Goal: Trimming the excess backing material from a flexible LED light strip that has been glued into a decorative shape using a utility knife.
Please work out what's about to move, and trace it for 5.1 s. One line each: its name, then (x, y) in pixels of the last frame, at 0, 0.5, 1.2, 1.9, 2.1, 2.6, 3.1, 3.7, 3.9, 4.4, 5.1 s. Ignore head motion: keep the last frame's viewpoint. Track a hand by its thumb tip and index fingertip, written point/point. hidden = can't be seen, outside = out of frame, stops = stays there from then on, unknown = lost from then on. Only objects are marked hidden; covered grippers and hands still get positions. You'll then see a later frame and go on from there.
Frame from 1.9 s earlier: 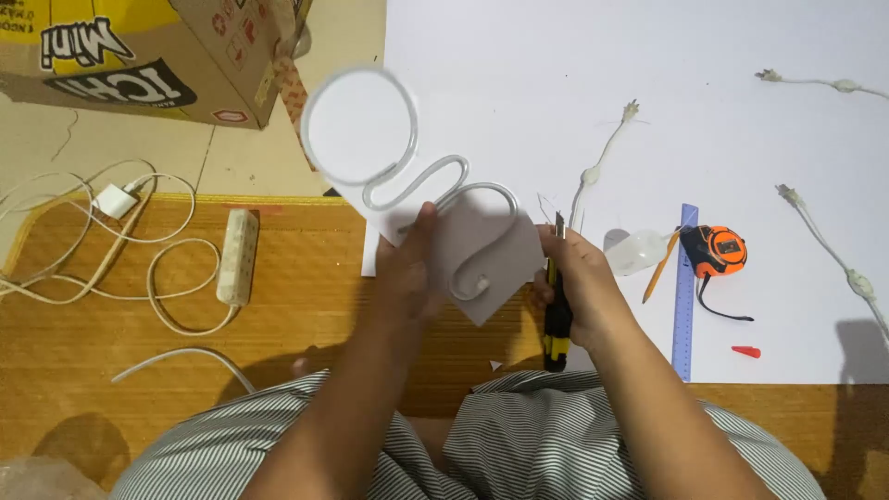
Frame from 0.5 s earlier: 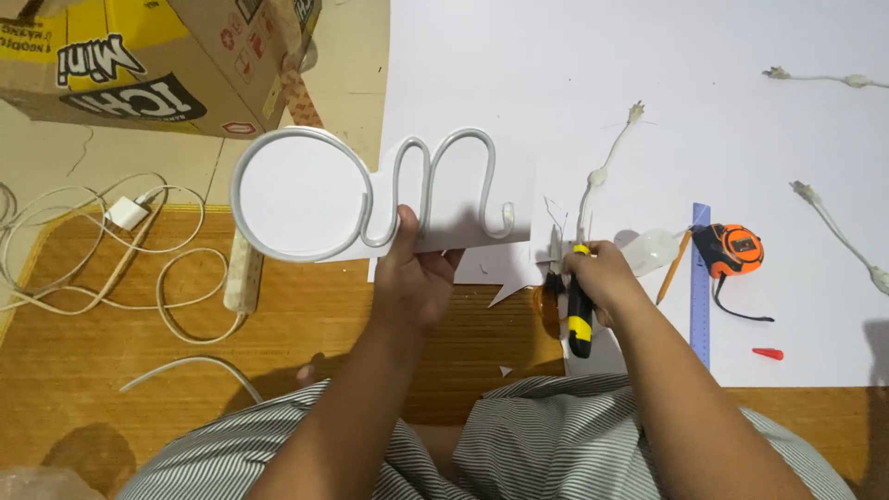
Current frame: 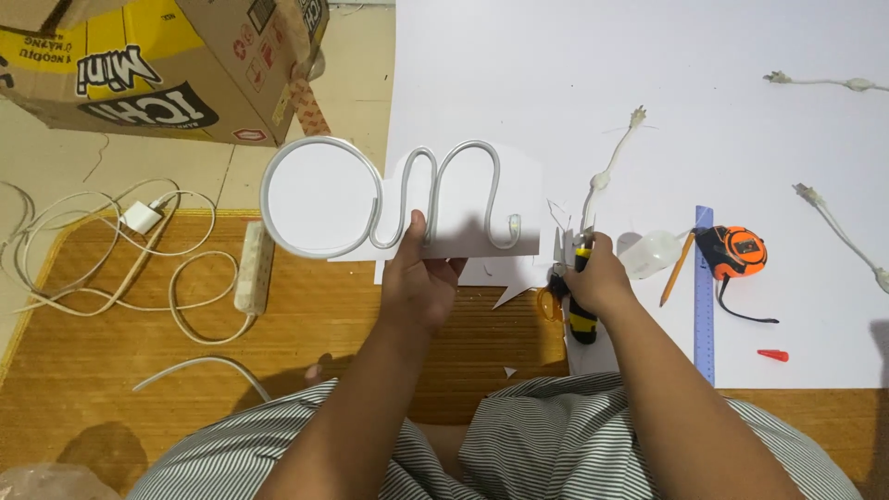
LED strip sign on white backing: (403, 201) (415, 199) (357, 165) (351, 159) (352, 160) (368, 154) (365, 171) (355, 190) (370, 198) (478, 185) (551, 182)
orange-handled scissors: (557, 285) (557, 285) (557, 285) (553, 286) (552, 286) (606, 298) (588, 289) (560, 262) (573, 246) (576, 242) (607, 233)
left hand: (413, 217)/(432, 206) (421, 217)/(443, 207) (422, 209)/(408, 191) (424, 209)/(413, 197) (425, 210)/(411, 196) (437, 209)/(407, 196) (446, 223)/(420, 206) (439, 227)/(417, 217) (450, 229)/(437, 221) (470, 238)/(466, 234) (456, 219)/(466, 212)
right hand: (569, 268)/(597, 240) (558, 213)/(553, 216) (598, 248)/(609, 245) (559, 302)/(568, 287) (549, 307)/(574, 291) (595, 298)/(612, 300) (589, 303)/(588, 304) (542, 280)/(553, 285) (531, 258)/(547, 250) (540, 263)/(553, 248) (566, 244)/(584, 243)

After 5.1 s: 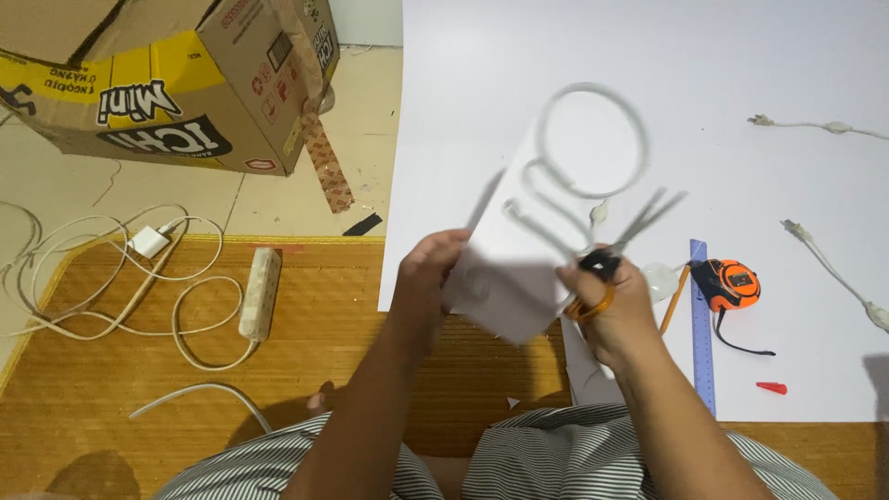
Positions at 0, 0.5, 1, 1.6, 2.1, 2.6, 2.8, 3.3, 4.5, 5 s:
LED strip sign on white backing: (551, 211) (575, 191) (485, 161) (458, 294) (537, 251) (537, 211) (471, 189) (446, 201) (393, 196) (394, 198)
orange-handled scissors: (606, 260) (601, 256) (526, 319) (583, 253) (642, 247) (627, 273) (589, 255) (615, 246) (521, 278) (523, 278)
left hand: (459, 246)/(469, 239) (468, 255)/(470, 242) (407, 238)/(409, 223) (392, 216)/(418, 231) (460, 250)/(446, 253) (488, 261)/(509, 270) (420, 251)/(429, 251) (401, 249)/(427, 238) (442, 252)/(431, 234) (443, 251)/(429, 233)
right hand: (566, 270)/(583, 270) (556, 257)/(561, 265) (513, 350)/(514, 331) (540, 279)/(560, 243) (600, 237)/(621, 246) (599, 247)/(605, 263) (546, 254)/(566, 258) (560, 253)/(583, 242) (512, 289)/(495, 295) (505, 290)/(498, 304)

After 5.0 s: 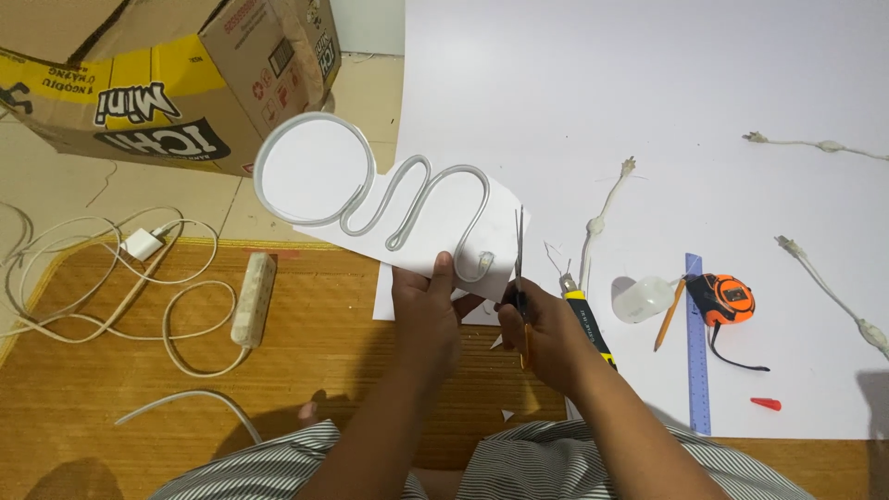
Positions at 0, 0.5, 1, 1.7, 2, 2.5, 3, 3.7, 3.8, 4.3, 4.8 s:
LED strip sign on white backing: (393, 206) (392, 200) (406, 196) (413, 190) (408, 190) (415, 188) (430, 187) (423, 191) (434, 187) stops
orange-handled scissors: (520, 289) (521, 287) (535, 286) (543, 284) (539, 283) (550, 274) (560, 275) (552, 271) (563, 271) stops
left hand: (440, 259)/(427, 241) (441, 255)/(429, 239) (455, 258)/(444, 241) (460, 257)/(451, 237) (459, 257)/(449, 239) (464, 262)/(458, 243) (471, 260)/(465, 242) (465, 257)/(462, 239) (471, 262)/(470, 244) (464, 263)/(464, 246) (460, 268)/(463, 255)
right hand: (502, 300)/(495, 314) (500, 296)/(499, 319) (507, 294)/(511, 322) (515, 298)/(517, 336) (504, 284)/(517, 318) (523, 298)/(518, 314) (537, 290)/(537, 309) (533, 281)/(548, 239) (540, 280)/(548, 232) (533, 289)/(533, 261) (538, 290)/(537, 303)

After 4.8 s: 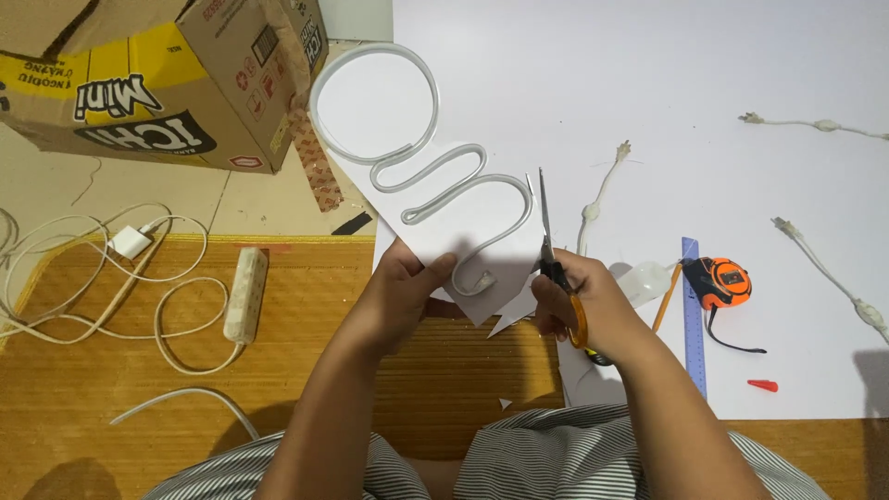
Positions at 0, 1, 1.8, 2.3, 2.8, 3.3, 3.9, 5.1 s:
LED strip sign on white backing: (424, 181) (338, 188) (364, 191) (371, 187) (348, 200) (360, 202) (388, 198) (462, 198)
orange-handled scissors: (551, 264) (565, 245) (517, 258) (525, 256) (538, 253) (549, 296) (494, 299) (494, 299)
left hand: (451, 257)/(454, 245) (403, 239)/(395, 224) (443, 238)/(435, 222) (449, 242)/(443, 225) (424, 239)/(417, 227) (438, 247)/(434, 231) (463, 256)/(460, 237) (408, 231)/(422, 222)
right hand: (530, 278)/(530, 291) (531, 244)/(590, 218) (508, 269)/(493, 266) (511, 265)/(496, 269) (512, 254)/(519, 261) (539, 314)/(569, 304) (523, 239)/(514, 230) (559, 227)/(566, 225)

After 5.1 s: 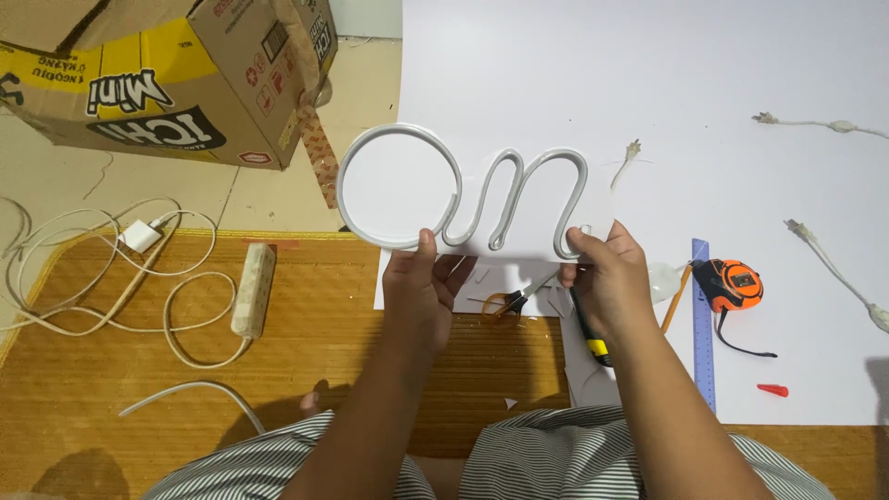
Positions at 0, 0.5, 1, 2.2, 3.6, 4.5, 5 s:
LED strip sign on white backing: (475, 199) (409, 206) (433, 246) (443, 330) (443, 330) (429, 327) (444, 313)
yellow and black utility knife: (589, 328) (589, 328) (587, 314) (525, 254) (499, 264) (545, 266) (546, 279)
left hand: (421, 231)/(434, 223) (364, 225)/(376, 213) (394, 216)/(391, 222) (448, 230)/(447, 225) (488, 250)/(487, 228) (422, 338)/(400, 319) (432, 312)/(408, 300)
right hand: (573, 229)/(580, 227) (553, 241)/(533, 267) (584, 311)/(604, 306) (525, 271)/(514, 234) (512, 254)/(495, 285) (534, 264)/(533, 264) (534, 250)/(526, 258)

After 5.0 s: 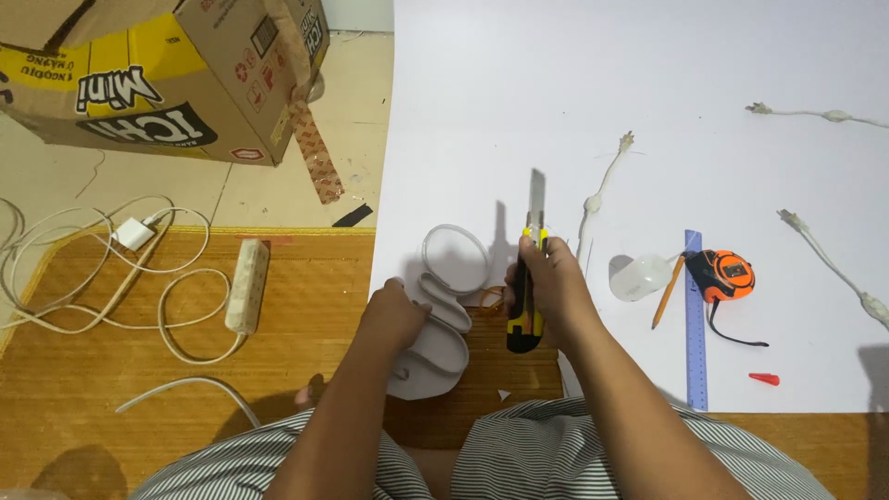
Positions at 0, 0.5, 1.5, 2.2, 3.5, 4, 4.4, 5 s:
LED strip sign on white backing: (438, 308) (442, 305) (442, 275) (446, 250) (414, 194) (400, 188) (416, 186) (431, 221)
yellow and black utility knife: (529, 271) (544, 258) (544, 250) (553, 238) (599, 210) (572, 224) stops
left hand: (426, 307)/(402, 296) (429, 297)/(413, 293) (420, 276)/(409, 274) (423, 259)/(414, 257) (380, 216)/(382, 200) (370, 227)/(391, 213) (388, 220)/(418, 196) (382, 209)/(387, 204)
right hand: (526, 243)/(518, 251) (552, 228)/(534, 225) (569, 214)/(528, 253) (568, 215)/(539, 237) (619, 199)/(588, 209) (566, 218)/(560, 224) (558, 220)/(561, 231) (576, 208)/(561, 227)

